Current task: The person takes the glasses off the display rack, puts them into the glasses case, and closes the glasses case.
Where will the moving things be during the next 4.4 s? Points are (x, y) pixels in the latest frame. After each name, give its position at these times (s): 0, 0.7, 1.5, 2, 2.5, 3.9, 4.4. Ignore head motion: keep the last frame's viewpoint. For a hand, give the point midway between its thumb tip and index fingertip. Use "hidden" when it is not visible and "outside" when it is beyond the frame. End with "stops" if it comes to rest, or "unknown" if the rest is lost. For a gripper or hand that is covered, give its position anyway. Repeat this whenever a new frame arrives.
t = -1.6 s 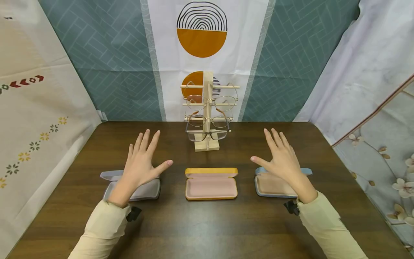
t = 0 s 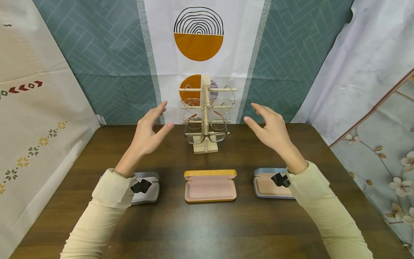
left hand: (167, 111) (169, 101) (176, 95) (181, 96) (182, 98) (180, 103) (178, 105)
right hand: (247, 111) (242, 101) (234, 98) (232, 98) (231, 99) (232, 101) (232, 105)

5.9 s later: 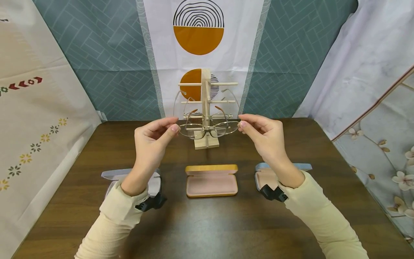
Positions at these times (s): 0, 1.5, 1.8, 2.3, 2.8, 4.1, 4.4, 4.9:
thin gold-framed glasses: (208, 127) (210, 146) (210, 148) (209, 153) (208, 159) (208, 164) stops
left hand: (176, 123) (177, 145) (177, 147) (178, 153) (178, 160) (179, 158) (181, 159) (181, 161)
right hand: (239, 121) (240, 141) (239, 144) (238, 151) (234, 158) (232, 161) stops

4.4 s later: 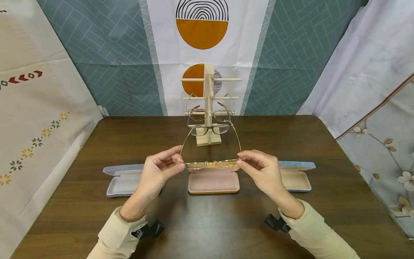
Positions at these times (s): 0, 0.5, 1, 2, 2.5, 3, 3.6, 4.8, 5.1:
left hand: (183, 156) (183, 158) (185, 159) (188, 160) (188, 160) (189, 161) (189, 163) (186, 166) (186, 166)

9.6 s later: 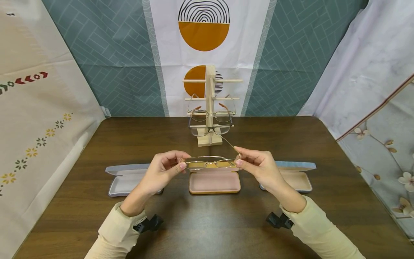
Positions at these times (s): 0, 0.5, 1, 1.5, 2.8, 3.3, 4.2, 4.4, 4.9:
right hand: (233, 155) (233, 155) (232, 155) (232, 155) (230, 157) (230, 160) (230, 161) (230, 161) (227, 163)

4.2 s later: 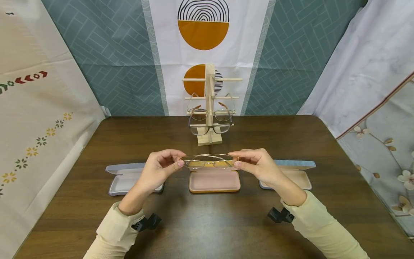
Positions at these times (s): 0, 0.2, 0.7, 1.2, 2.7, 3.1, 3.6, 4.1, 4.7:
thin gold-framed glasses: (209, 162) (208, 162) (205, 164) (203, 166) (195, 170) (193, 171) (189, 172) (185, 175) (179, 176)
left hand: (182, 160) (181, 161) (180, 162) (179, 164) (176, 172) (175, 176) (171, 177) (165, 178) (159, 179)
right hand: (230, 159) (229, 160) (227, 162) (225, 163) (217, 167) (214, 168) (210, 171) (204, 178) (197, 181)

